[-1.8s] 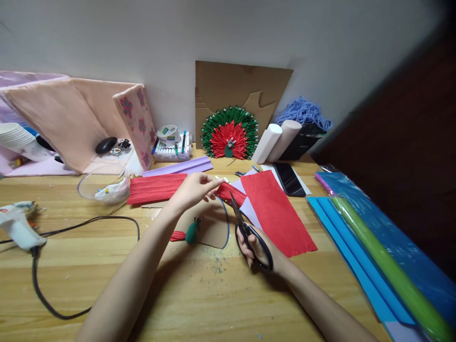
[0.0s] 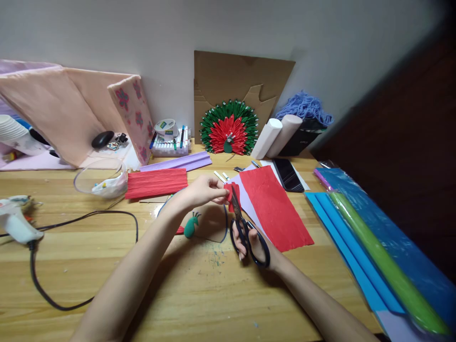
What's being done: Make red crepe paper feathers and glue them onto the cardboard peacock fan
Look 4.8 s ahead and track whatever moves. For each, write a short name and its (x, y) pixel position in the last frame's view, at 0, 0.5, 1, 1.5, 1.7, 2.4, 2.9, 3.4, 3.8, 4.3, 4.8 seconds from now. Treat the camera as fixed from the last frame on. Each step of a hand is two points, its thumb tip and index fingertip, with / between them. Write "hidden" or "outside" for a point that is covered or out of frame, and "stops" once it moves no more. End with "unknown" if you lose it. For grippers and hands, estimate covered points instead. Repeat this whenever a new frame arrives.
black-handled scissors: (241, 224) (242, 221) (241, 222) (264, 205) (264, 208) (261, 212) (263, 208) (269, 206) stops
small red crepe paper feather piece: (228, 192) (228, 191) (230, 192) (238, 200) (242, 208) (242, 210) (242, 211) (247, 202) (248, 201) (248, 201) (251, 204)
left hand: (229, 196)/(225, 199) (228, 194)/(227, 198) (230, 198)/(231, 201) (237, 202)/(236, 206) (240, 208)/(240, 213) (242, 209)/(240, 217) (241, 209)/(240, 217) (253, 208)/(250, 208) (251, 204)/(246, 209) (252, 203)/(246, 205) (259, 201)/(249, 204)
right hand: (254, 233)/(235, 237) (246, 230)/(239, 235) (249, 230)/(236, 235) (250, 206)/(249, 213) (248, 207)/(248, 209) (245, 212)/(250, 213) (246, 210)/(250, 209) (253, 205)/(256, 206) (253, 204)/(256, 205) (249, 206)/(252, 207) (253, 204)/(255, 205)

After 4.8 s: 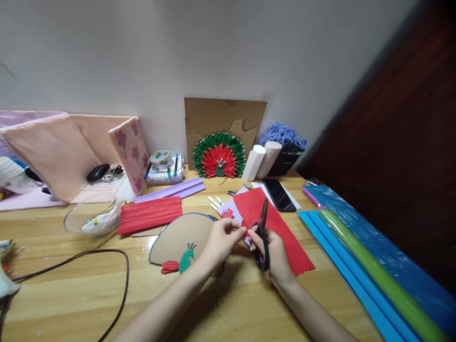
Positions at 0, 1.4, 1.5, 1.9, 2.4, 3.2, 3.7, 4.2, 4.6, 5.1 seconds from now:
black-handled scissors: (261, 231) (259, 230) (258, 231) (259, 230) (267, 221) (262, 223) stops
small red crepe paper feather piece: (246, 231) (244, 227) (244, 227) (243, 227) (235, 218) (245, 226) (248, 226) (247, 235) stops
left hand: (252, 228)/(244, 232) (250, 229)/(245, 233) (249, 229)/(246, 234) (249, 228)/(245, 233) (241, 218)/(237, 225) (251, 228)/(243, 234) (250, 244)/(242, 235) (251, 233)/(248, 240) stops
right hand: (247, 231)/(250, 231) (246, 231)/(248, 233) (245, 232)/(247, 234) (246, 232)/(248, 233) (266, 228)/(270, 227) (250, 230)/(251, 229) (253, 227)/(254, 226) (251, 235)/(249, 236) stops

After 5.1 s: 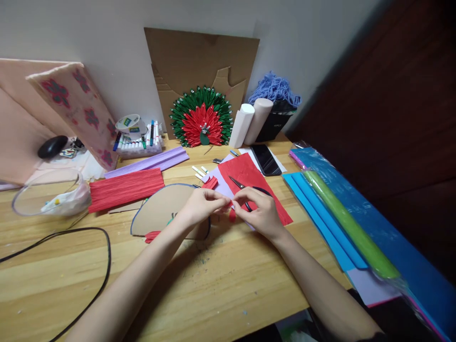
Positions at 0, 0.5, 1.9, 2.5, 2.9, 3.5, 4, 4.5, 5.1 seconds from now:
left hand: (231, 201)/(231, 206) (230, 198)/(231, 207) (228, 203)/(231, 208) (231, 201)/(235, 204) (229, 206)/(229, 208) (231, 204)/(230, 206) (225, 203)/(228, 208) (222, 193)/(227, 202) (233, 203)/(231, 210)

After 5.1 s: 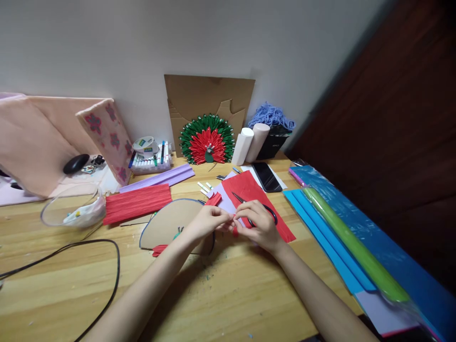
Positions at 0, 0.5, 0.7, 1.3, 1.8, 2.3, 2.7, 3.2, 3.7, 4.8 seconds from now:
left hand: (237, 218)/(235, 224) (238, 219)/(238, 225) (236, 216)/(237, 222) (233, 218)/(232, 223) (231, 220)/(232, 224) (228, 222)/(233, 225) (234, 215)/(231, 224) (232, 215)/(231, 224) (235, 209)/(232, 217) (233, 214)/(235, 220)
right hand: (237, 220)/(235, 220) (239, 217)/(239, 217) (237, 216)/(238, 211) (233, 217)/(237, 219) (233, 219)/(236, 221) (234, 218)/(237, 220) (235, 216)/(238, 219) (238, 218)/(236, 217) stops

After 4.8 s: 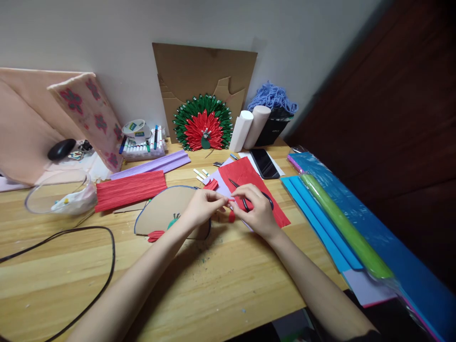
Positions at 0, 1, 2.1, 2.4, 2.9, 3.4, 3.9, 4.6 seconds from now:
left hand: (229, 200)/(231, 206) (217, 196)/(220, 198) (222, 195)/(226, 195) (229, 199)/(233, 200) (233, 198)/(232, 206) (234, 202)/(235, 204) (231, 203)/(234, 205) (223, 200)/(223, 204)
right hand: (233, 203)/(232, 200) (237, 200)/(238, 201) (241, 195)/(242, 194) (238, 199)/(238, 200) (239, 204)/(235, 203) (237, 203)/(236, 203) (238, 202)/(237, 202) (243, 197)/(242, 198)

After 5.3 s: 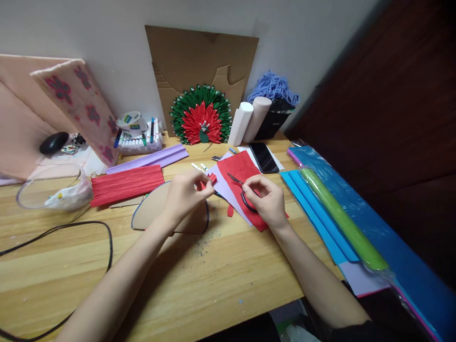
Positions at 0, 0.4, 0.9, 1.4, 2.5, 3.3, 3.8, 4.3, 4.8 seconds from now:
small red crepe paper feather piece: (216, 191) (231, 190) (228, 194) (228, 191) (230, 191) (230, 192) (227, 200) stops
left hand: (213, 186)/(213, 190) (233, 189)/(230, 195) (228, 195)/(227, 197) (230, 195)/(228, 196) (234, 193)/(227, 197) (233, 193)/(228, 196) (232, 202)/(233, 208) (229, 192)/(224, 201) (227, 194)/(223, 202)
right hand: (242, 187)/(243, 189) (236, 194)/(236, 192) (232, 194)/(233, 194) (233, 194)/(234, 196) (232, 191)/(234, 193) (233, 190)/(233, 193) (231, 198)/(225, 195) (231, 194)/(233, 196) (229, 193)/(230, 198)

